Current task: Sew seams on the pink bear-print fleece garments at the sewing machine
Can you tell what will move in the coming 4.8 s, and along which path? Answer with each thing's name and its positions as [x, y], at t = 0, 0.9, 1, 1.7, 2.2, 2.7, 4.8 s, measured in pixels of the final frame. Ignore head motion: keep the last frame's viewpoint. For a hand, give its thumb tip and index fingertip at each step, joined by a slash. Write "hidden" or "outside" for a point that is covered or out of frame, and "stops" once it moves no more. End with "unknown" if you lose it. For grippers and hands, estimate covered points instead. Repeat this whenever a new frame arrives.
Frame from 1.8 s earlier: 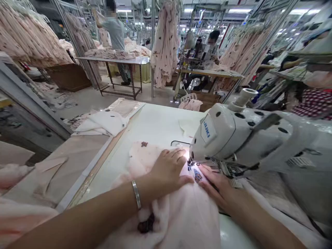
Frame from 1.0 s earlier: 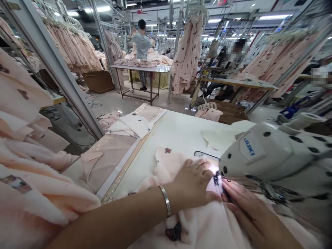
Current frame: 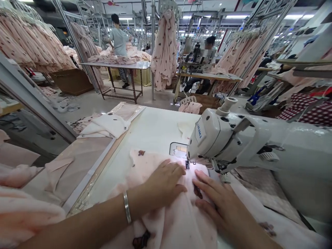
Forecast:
pink bear-print fleece garment: [169, 216] [165, 220] [164, 220] [168, 213] [126, 203] outside hidden
left hand: [186, 185]/[187, 175] [187, 180]/[185, 171] [188, 180]/[185, 170] [189, 177]/[183, 167] [157, 125]/[159, 131] [14, 233]/[27, 235] [172, 191]/[170, 169]
right hand: [197, 201]/[192, 182] [197, 191]/[193, 169] [197, 191]/[193, 168] [209, 169]/[200, 165] [206, 171]/[200, 166] [182, 214]/[178, 191] unknown

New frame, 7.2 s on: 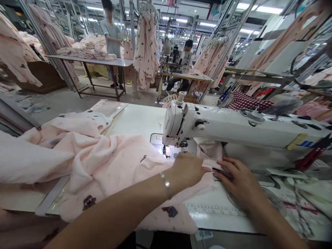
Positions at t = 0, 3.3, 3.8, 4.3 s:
pink fleece fabric strip: [169, 169] [160, 184] [164, 201] [155, 196]
left hand: [207, 168]/[197, 166] [165, 168]/[166, 155] [172, 184]/[166, 173] [164, 178]/[163, 167]

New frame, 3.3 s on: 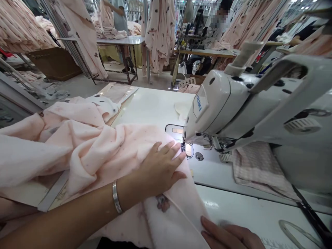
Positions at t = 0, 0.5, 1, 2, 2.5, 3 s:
pink bear-print fleece garment: [109, 156] [111, 158] [110, 156] [124, 147] [110, 147] [128, 196]
pink fleece fabric strip: [179, 199] [185, 229] [172, 217] [181, 194] [186, 225] outside
left hand: [186, 173]/[186, 156] [197, 202]/[186, 180] [184, 189]/[182, 171] [181, 182]/[170, 159] unknown

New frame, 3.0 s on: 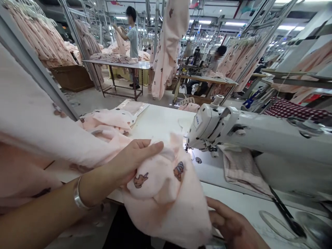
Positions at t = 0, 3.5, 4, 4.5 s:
pink bear-print fleece garment: [150, 180] [143, 159] [150, 152] [149, 156]
left hand: [164, 143]/[162, 158] [191, 172]/[189, 160] [187, 166]/[185, 170] [192, 209]/[197, 200]

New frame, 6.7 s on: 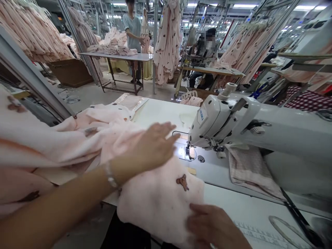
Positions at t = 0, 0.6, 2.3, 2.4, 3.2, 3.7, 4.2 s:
pink bear-print fleece garment: [137, 180] [127, 160] [137, 178] [130, 157] [133, 156] [136, 151] [140, 141]
left hand: [170, 145]/[175, 135] [179, 198]/[175, 197] [181, 151]/[180, 152] [180, 157]/[181, 156] [189, 188]/[188, 163] [188, 175]/[185, 171] [187, 153]/[183, 154]
right hand: [201, 235]/[194, 224] [198, 226]/[211, 243] [199, 221]/[191, 203] [196, 191]/[187, 176] [201, 156]/[201, 158] unknown

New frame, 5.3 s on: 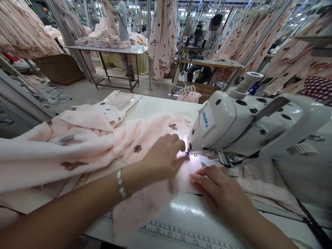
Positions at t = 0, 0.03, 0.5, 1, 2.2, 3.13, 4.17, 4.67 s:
pink bear-print fleece garment: [135, 142] [135, 142] [135, 144] [136, 143] [140, 134] [139, 137] [139, 131] [134, 153]
left hand: [187, 158]/[184, 153] [190, 169]/[185, 160] [178, 180]/[177, 181] [173, 186]/[178, 185] [185, 163]/[185, 157] [186, 168]/[184, 162] [175, 151]/[176, 156] [177, 183]/[174, 175]
right hand: [197, 181]/[191, 177] [196, 185]/[188, 180] [201, 193]/[182, 189] [188, 202]/[184, 196] [201, 175]/[196, 169] [192, 181]/[188, 182] [205, 165]/[203, 162] [190, 191]/[184, 186]

